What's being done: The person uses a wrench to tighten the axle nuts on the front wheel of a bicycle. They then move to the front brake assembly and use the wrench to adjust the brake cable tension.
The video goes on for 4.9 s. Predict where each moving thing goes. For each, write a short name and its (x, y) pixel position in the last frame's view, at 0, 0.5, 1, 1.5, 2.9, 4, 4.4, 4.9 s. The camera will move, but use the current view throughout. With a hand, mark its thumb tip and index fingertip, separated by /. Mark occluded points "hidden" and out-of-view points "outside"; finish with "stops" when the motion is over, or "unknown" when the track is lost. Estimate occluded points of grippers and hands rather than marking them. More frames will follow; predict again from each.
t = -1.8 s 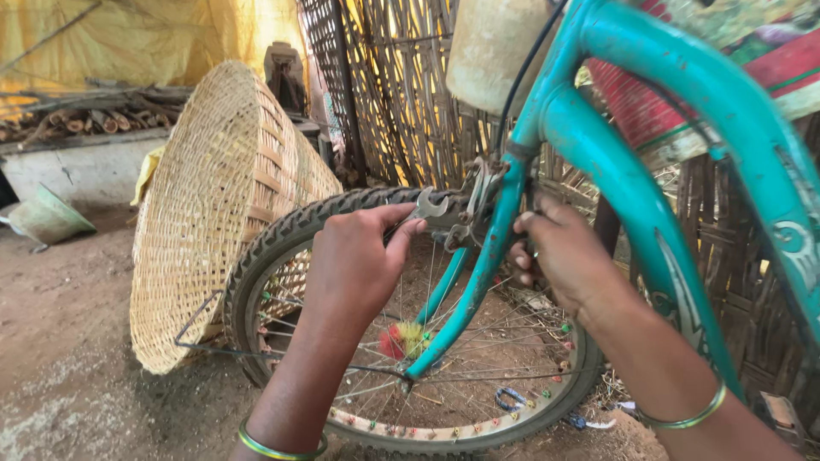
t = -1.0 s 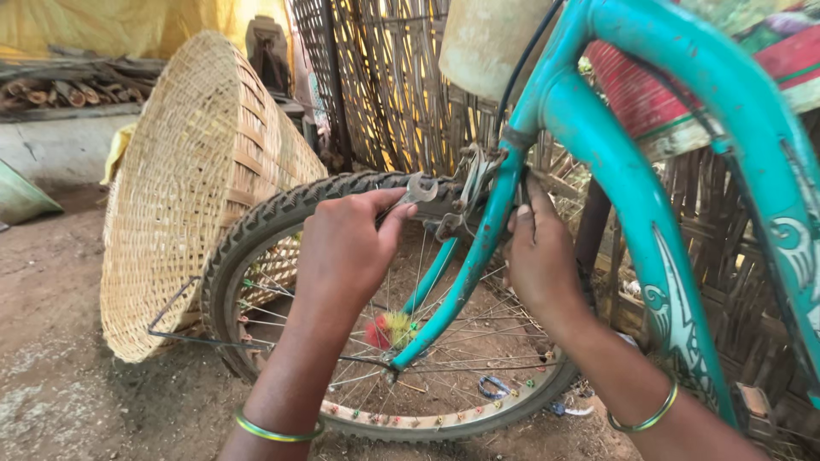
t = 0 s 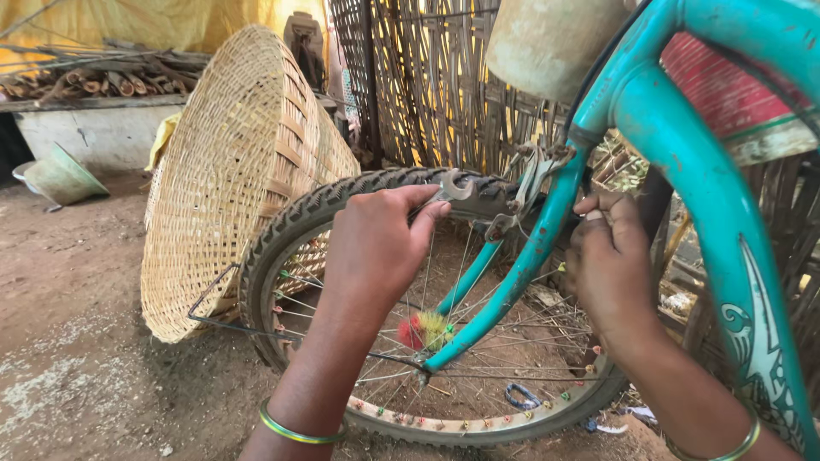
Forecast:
silver open-end wrench: (445, 193) (459, 190) (438, 185) (434, 193) (441, 203) (443, 162) (444, 163) (441, 171)
thin dark wrench: (587, 192) (571, 228) (582, 202) (590, 198) (584, 188) stops
left hand: (445, 202)/(433, 189) (458, 197)/(447, 182) (437, 193)/(430, 176) (436, 200)/(424, 188) (442, 211)/(432, 201) (441, 178)/(432, 157) (444, 176)/(432, 155) (439, 185)/(428, 165)
right hand: (583, 222)/(581, 211) (586, 227)/(580, 225) (587, 232)/(577, 233) (599, 231)/(580, 230) (570, 224)/(557, 228) (568, 243)/(548, 251) (573, 238)/(563, 242) (572, 240)/(559, 240)

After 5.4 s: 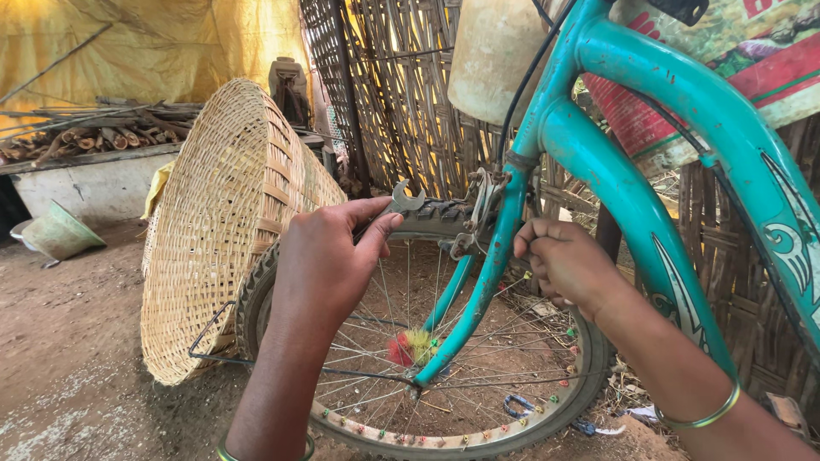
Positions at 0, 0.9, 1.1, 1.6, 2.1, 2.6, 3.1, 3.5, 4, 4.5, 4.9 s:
silver open-end wrench: (400, 205) (402, 213) (400, 215) (400, 227) (401, 241) (416, 205) (422, 198) (436, 205) (442, 217) (431, 200) (403, 185)
left hand: (397, 217)/(387, 201) (400, 223)/(392, 207) (399, 225)/(390, 210) (399, 234)/(391, 223) (399, 247)/(391, 238) (411, 219)/(400, 200) (418, 211)/(407, 191) (434, 218)/(422, 196) (440, 226)/(427, 205) (428, 210)/(416, 193) (402, 198)/(392, 177)
right hand: (534, 248)/(522, 253) (526, 239)/(519, 245) (525, 237)/(518, 243) (527, 239)/(520, 243) (532, 239)/(521, 244) (526, 237)/(522, 243) (557, 220)/(556, 209) (549, 221)/(557, 232) (544, 221)/(533, 237) (536, 219)/(534, 225) (532, 235)/(523, 246)

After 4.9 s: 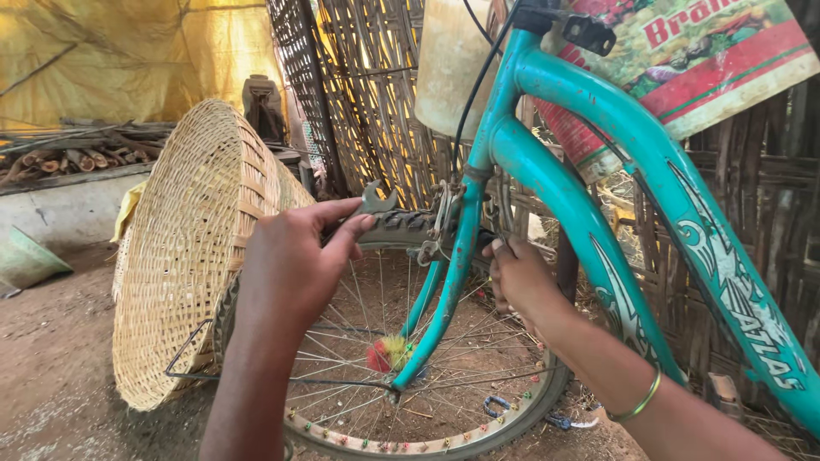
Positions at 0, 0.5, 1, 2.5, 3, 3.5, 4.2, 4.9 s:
silver open-end wrench: (369, 206) (374, 211) (378, 213) (385, 239) (386, 247) (380, 248) (362, 227) (369, 223)
left hand: (368, 219)/(360, 199) (373, 225)/(365, 207) (376, 227)/(365, 209) (382, 249)/(376, 237) (385, 256)/(381, 241) (379, 257)/(373, 243) (360, 239)/(355, 215) (366, 236)/(358, 218)
right hand: (495, 245)/(488, 255) (501, 236)/(491, 247) (495, 236)/(494, 250) (483, 240)/(494, 239) (484, 241)/(495, 238) (498, 251)/(503, 236) (493, 262)/(499, 261) (505, 243)/(514, 244)

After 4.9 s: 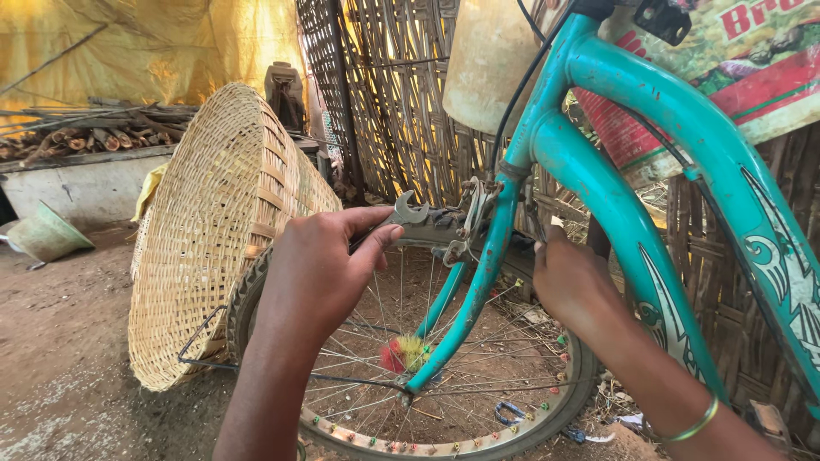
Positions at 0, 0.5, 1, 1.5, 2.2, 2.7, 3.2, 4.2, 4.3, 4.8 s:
silver open-end wrench: (401, 216) (395, 217) (397, 218) (400, 230) (401, 254) (403, 243) (399, 219) (433, 235) (438, 234) (434, 241)
thin dark wrench: (536, 224) (531, 218) (526, 217) (524, 211) (522, 215) (522, 213) (537, 211) (530, 210) (534, 212) (534, 231)
left hand: (398, 230)/(389, 210) (392, 231)/(383, 209) (391, 233)/(386, 210) (396, 242)/(390, 226) (401, 261)/(396, 245) (402, 251)/(393, 235) (394, 235)/(383, 213) (425, 252)/(419, 226) (432, 252)/(426, 224) (428, 257)/(419, 234)
right hand: (540, 244)/(548, 245) (531, 239)/(543, 239) (523, 241)/(536, 239) (519, 245)/(528, 241) (523, 240)/(529, 240) (527, 244)/(535, 227) (558, 238)/(557, 226) (536, 223)/(540, 236) (539, 229)/(548, 233) (551, 255)/(561, 255)

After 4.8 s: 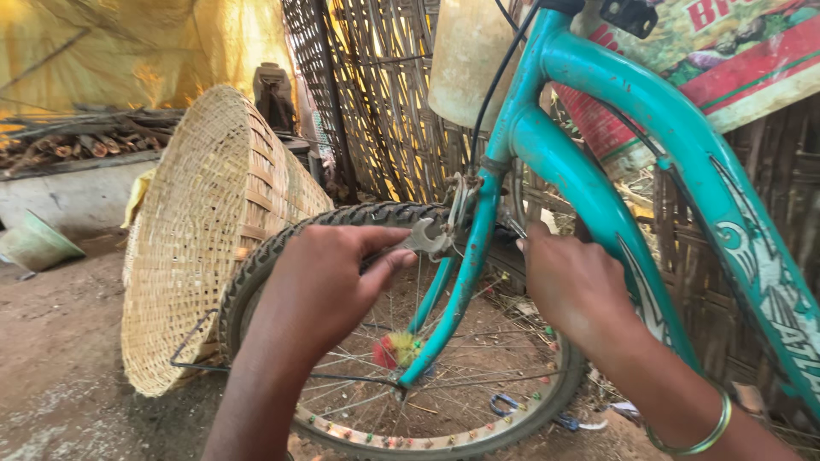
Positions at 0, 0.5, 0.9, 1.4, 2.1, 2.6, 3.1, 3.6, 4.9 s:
silver open-end wrench: (416, 242) (411, 236) (408, 237) (406, 245) (402, 249) (407, 258) (397, 236) (377, 209) (390, 209)
thin dark wrench: (516, 228) (518, 218) (513, 211) (506, 211) (508, 211) (508, 205) (504, 207) (507, 210) (511, 212)
left hand: (411, 257)/(403, 236) (409, 249)/(402, 226) (402, 252)/(400, 228) (402, 259)/(397, 233) (400, 262)/(398, 240) (402, 272)/(402, 249) (394, 250)/(390, 229) (375, 219)/(366, 202) (387, 222)/(380, 201)
right hand: (533, 251)/(543, 251) (533, 240)/(541, 236) (517, 228)/(530, 230) (516, 242)/(522, 237) (515, 234)/(524, 237) (503, 239)/(515, 240) (506, 241)/(515, 235) (520, 232)/(528, 228) (516, 230)/(508, 235)

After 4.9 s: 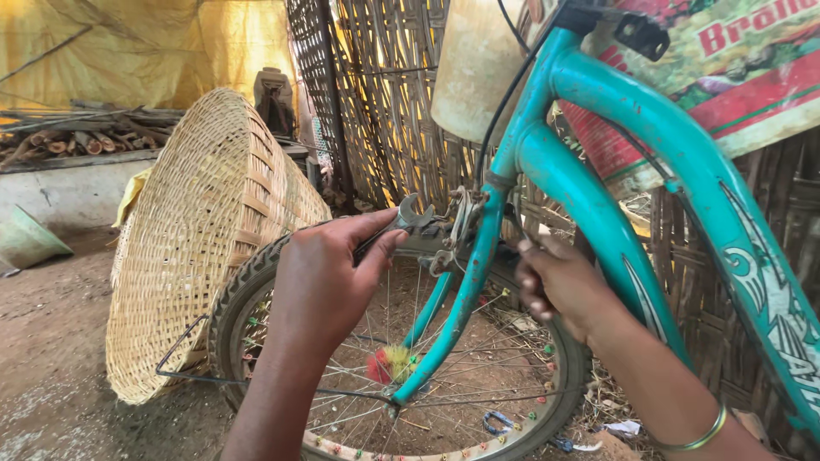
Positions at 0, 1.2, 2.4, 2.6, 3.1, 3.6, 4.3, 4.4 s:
silver open-end wrench: (404, 222) (401, 224) (419, 239) (406, 235) (394, 233) (410, 226) (424, 236) (419, 234)
thin dark wrench: (520, 229) (527, 236) (530, 200) (525, 188) (533, 202) (541, 218) hidden hidden
left hand: (400, 235)/(393, 213) (398, 237)/(387, 214) (416, 250)/(406, 226) (402, 248)/(394, 227) (390, 245)/(379, 226) (404, 244)/(398, 216) (420, 250)/(410, 226) (413, 251)/(405, 228)
right hand: (525, 248)/(517, 252) (524, 251)/(526, 268) (556, 178)/(547, 187) (532, 158)/(530, 171) (540, 149)/(536, 161) (572, 193)/(558, 203) (529, 151)/(529, 171) (535, 145)/(534, 165)

